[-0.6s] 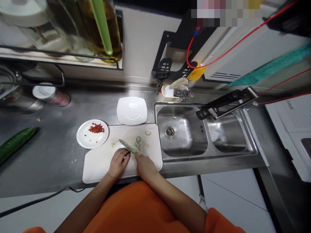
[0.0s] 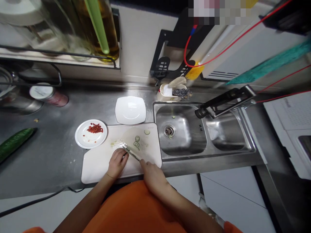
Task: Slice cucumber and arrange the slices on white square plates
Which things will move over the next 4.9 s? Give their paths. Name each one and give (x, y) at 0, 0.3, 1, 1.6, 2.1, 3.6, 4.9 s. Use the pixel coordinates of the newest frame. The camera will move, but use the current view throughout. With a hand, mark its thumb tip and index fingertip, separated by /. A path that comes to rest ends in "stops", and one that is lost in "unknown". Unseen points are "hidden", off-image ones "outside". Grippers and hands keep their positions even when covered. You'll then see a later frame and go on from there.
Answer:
kitchen knife: (133, 154) (133, 154) (131, 151) (128, 148) (132, 151) (128, 148) (145, 151)
short cucumber end piece: (125, 154) (125, 154) (125, 153) (125, 154) (125, 153) (125, 154) (94, 153)
left hand: (127, 154)/(128, 152) (127, 154)/(128, 152) (127, 155)/(128, 152) (127, 154)/(129, 151) (127, 154)/(128, 151) (126, 155)/(128, 152) (138, 153)/(136, 147)
right hand: (148, 167)/(142, 164) (147, 167)/(142, 164) (146, 165)/(140, 162) (140, 158)/(135, 156) (146, 165)/(141, 161) (140, 159)/(135, 157) (150, 156)/(145, 149)

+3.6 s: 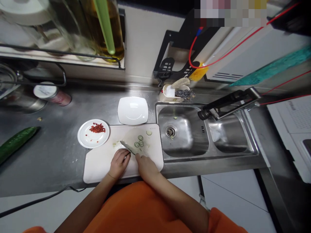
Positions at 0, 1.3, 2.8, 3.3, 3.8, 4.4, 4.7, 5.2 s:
kitchen knife: (130, 149) (147, 152) (141, 157) (139, 153) (138, 152) (137, 152) (137, 150) (134, 153)
short cucumber end piece: (127, 155) (97, 153) stops
left hand: (129, 155)/(130, 152) (140, 153)/(138, 148) (120, 144)/(121, 140) (123, 145)/(121, 142) (123, 143)/(122, 139) (122, 146)/(123, 143) stops
right hand: (142, 160)/(138, 158) (152, 157)/(148, 150) (150, 166)/(147, 163) (148, 163)/(145, 160) (148, 163)/(143, 159) (147, 163)/(143, 158) (147, 162)/(143, 157) (144, 164)/(139, 158)

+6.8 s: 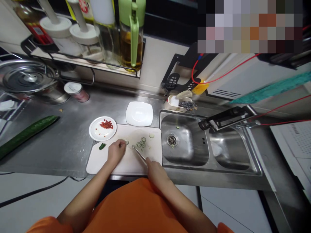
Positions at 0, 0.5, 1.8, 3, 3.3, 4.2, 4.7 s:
thin cucumber slice: (127, 142) hidden (120, 140) (120, 140) (120, 140) hidden hidden
thin cucumber slice: hidden hidden (130, 144) (130, 143) (130, 144) (120, 139) (120, 140)
left hand: (124, 144)/(125, 143) (132, 143)/(133, 141) (129, 144)/(130, 144) (128, 145)/(129, 144) (128, 146)/(129, 142) (119, 140)/(119, 139) (137, 145)/(138, 143)
right hand: (152, 168)/(147, 163) (153, 167)/(149, 165) (155, 168)/(149, 163) (145, 166)/(141, 159) (149, 167)/(144, 162) (153, 171)/(147, 164) (155, 171)/(150, 167)

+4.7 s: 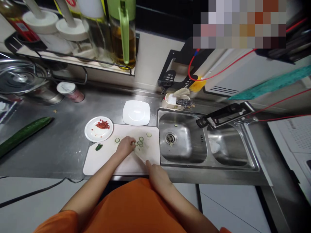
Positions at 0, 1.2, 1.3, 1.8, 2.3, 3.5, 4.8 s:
kitchen knife: (141, 157) (137, 153) (137, 152) (137, 152) (138, 154) (141, 156) (137, 153)
thin cucumber slice: (136, 143) (129, 143) (130, 143) (129, 143) (129, 143) (117, 140) (117, 140)
thin cucumber slice: hidden hidden hidden hidden hidden (135, 141) (128, 143)
left hand: (134, 144)/(136, 142) (127, 145)/(128, 142) (127, 145)/(128, 142) (127, 145)/(129, 142) (127, 144)/(128, 142) (135, 141)/(136, 139) (126, 146)/(127, 143)
right hand: (152, 170)/(148, 166) (146, 163)/(142, 159) (146, 162)/(142, 159) (146, 164)/(141, 158) (148, 166)/(144, 160) (152, 167)/(147, 164) (148, 166)/(143, 158)

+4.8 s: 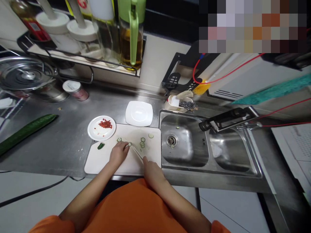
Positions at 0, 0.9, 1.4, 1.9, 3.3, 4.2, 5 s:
thin cucumber slice: (130, 144) (130, 143) (130, 144) (120, 139) hidden (119, 139) (119, 139)
left hand: (128, 146)/(129, 144) (128, 145)/(129, 144) (128, 146)/(128, 146) (117, 140)/(117, 141) (131, 141)/(132, 143) (128, 144)/(129, 142) (128, 144)/(130, 142)
right hand: (149, 167)/(144, 159) (146, 167)/(141, 161) (152, 170)/(146, 165) (152, 170)/(147, 164) (153, 169)/(148, 164) (146, 164)/(142, 159) (149, 167)/(144, 163)

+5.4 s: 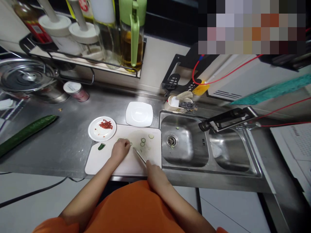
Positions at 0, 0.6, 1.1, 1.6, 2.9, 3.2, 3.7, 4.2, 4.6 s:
thin cucumber slice: (130, 144) (120, 140) (120, 140) (120, 140) (120, 140) (120, 140) (120, 140) hidden hidden
thin cucumber slice: hidden hidden (144, 140) (140, 140) (130, 143) (130, 143) (130, 144) (120, 140) hidden
left hand: (129, 143)/(130, 145) (118, 140)/(118, 139) (143, 140)/(146, 139) (140, 139)/(141, 140) (128, 145)/(129, 143) (128, 145)/(129, 143) (128, 145)/(129, 145) (119, 140)/(118, 142) (125, 139)/(125, 136)
right hand: (153, 170)/(147, 165) (153, 169)/(148, 164) (152, 168)/(148, 164) (152, 166)/(148, 164) (147, 165)/(142, 160) (146, 165)/(142, 160) (150, 167)/(144, 163) stops

